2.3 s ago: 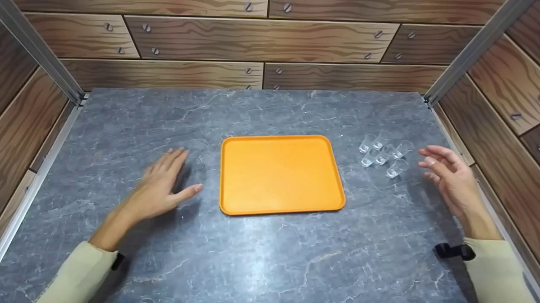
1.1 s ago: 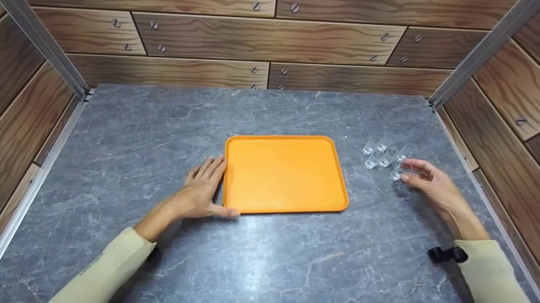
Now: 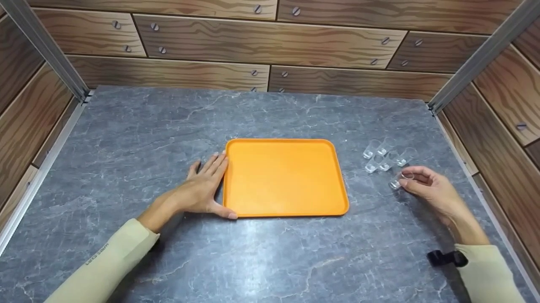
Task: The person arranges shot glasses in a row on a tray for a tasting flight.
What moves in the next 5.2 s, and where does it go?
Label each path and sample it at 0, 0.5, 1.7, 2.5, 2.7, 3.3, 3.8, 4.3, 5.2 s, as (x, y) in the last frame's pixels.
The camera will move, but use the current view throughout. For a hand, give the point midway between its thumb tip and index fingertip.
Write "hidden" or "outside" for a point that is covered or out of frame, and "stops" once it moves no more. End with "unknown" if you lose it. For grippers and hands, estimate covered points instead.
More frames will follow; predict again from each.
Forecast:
clear shot glass: (399, 181) (400, 183) (367, 176) (338, 167) (333, 166) (320, 167) (304, 167) (286, 170) (263, 169)
right hand: (404, 181) (403, 182) (372, 174) (343, 166) (337, 166) (324, 165) (308, 167) (291, 169) (268, 169)

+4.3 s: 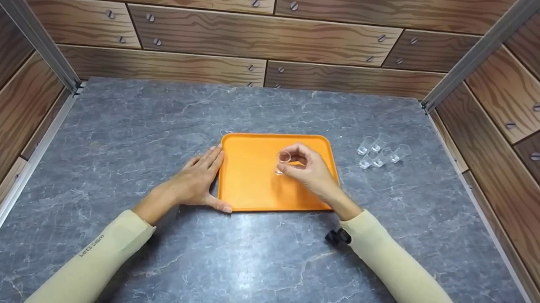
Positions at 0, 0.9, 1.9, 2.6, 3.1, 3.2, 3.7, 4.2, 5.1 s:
clear shot glass: (282, 164) (259, 163) (242, 161) (233, 162) (231, 161) stops
right hand: (287, 164) (264, 164) (248, 162) (239, 164) (237, 164) (237, 164) (235, 165) (236, 165) (249, 163)

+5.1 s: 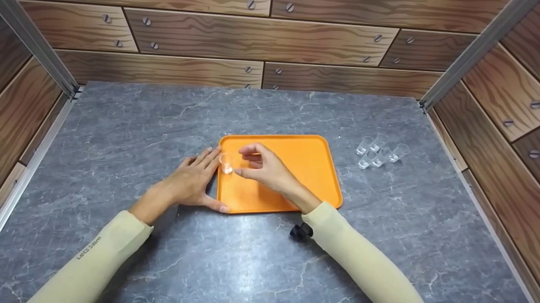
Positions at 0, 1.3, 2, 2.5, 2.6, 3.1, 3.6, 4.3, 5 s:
right hand: (247, 165) (295, 165) (326, 166) (341, 163) (345, 164) (366, 160) (390, 159) (410, 152) (412, 153)

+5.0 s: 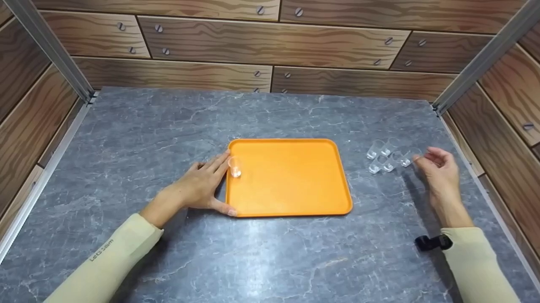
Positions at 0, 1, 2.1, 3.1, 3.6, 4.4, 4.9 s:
clear shot glass: (409, 158) (410, 158) (415, 159) (420, 157) (415, 158) (396, 162) (377, 162)
right hand: (425, 157) (415, 157) (419, 157) (426, 155) (420, 156) (401, 160) (379, 160)

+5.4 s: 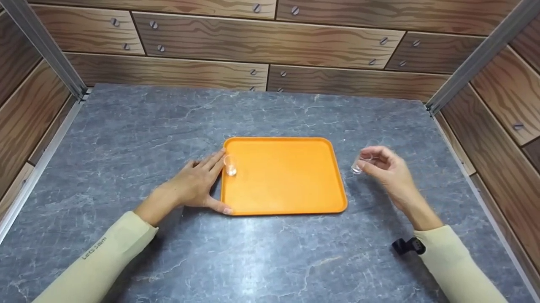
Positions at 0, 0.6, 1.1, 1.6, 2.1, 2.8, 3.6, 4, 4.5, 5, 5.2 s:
clear shot glass: (360, 164) (343, 164) (326, 163) (310, 164) (296, 165) (279, 165) (266, 164) (259, 164) (256, 165) stops
right hand: (364, 162) (346, 163) (330, 162) (314, 165) (301, 165) (284, 166) (271, 164) (265, 166) (261, 167) stops

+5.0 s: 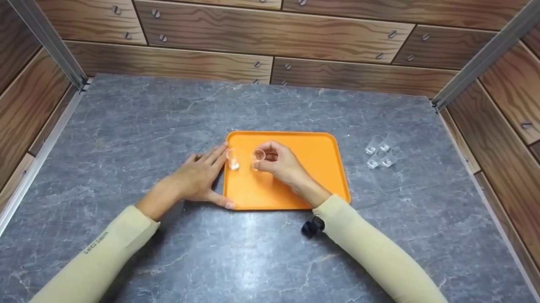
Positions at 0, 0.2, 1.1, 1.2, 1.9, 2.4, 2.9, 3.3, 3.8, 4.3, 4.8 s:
right hand: (262, 163) (263, 163) (260, 163) (259, 163) (263, 159) (275, 160) (289, 161) (299, 165) (315, 168) (334, 166) (356, 166)

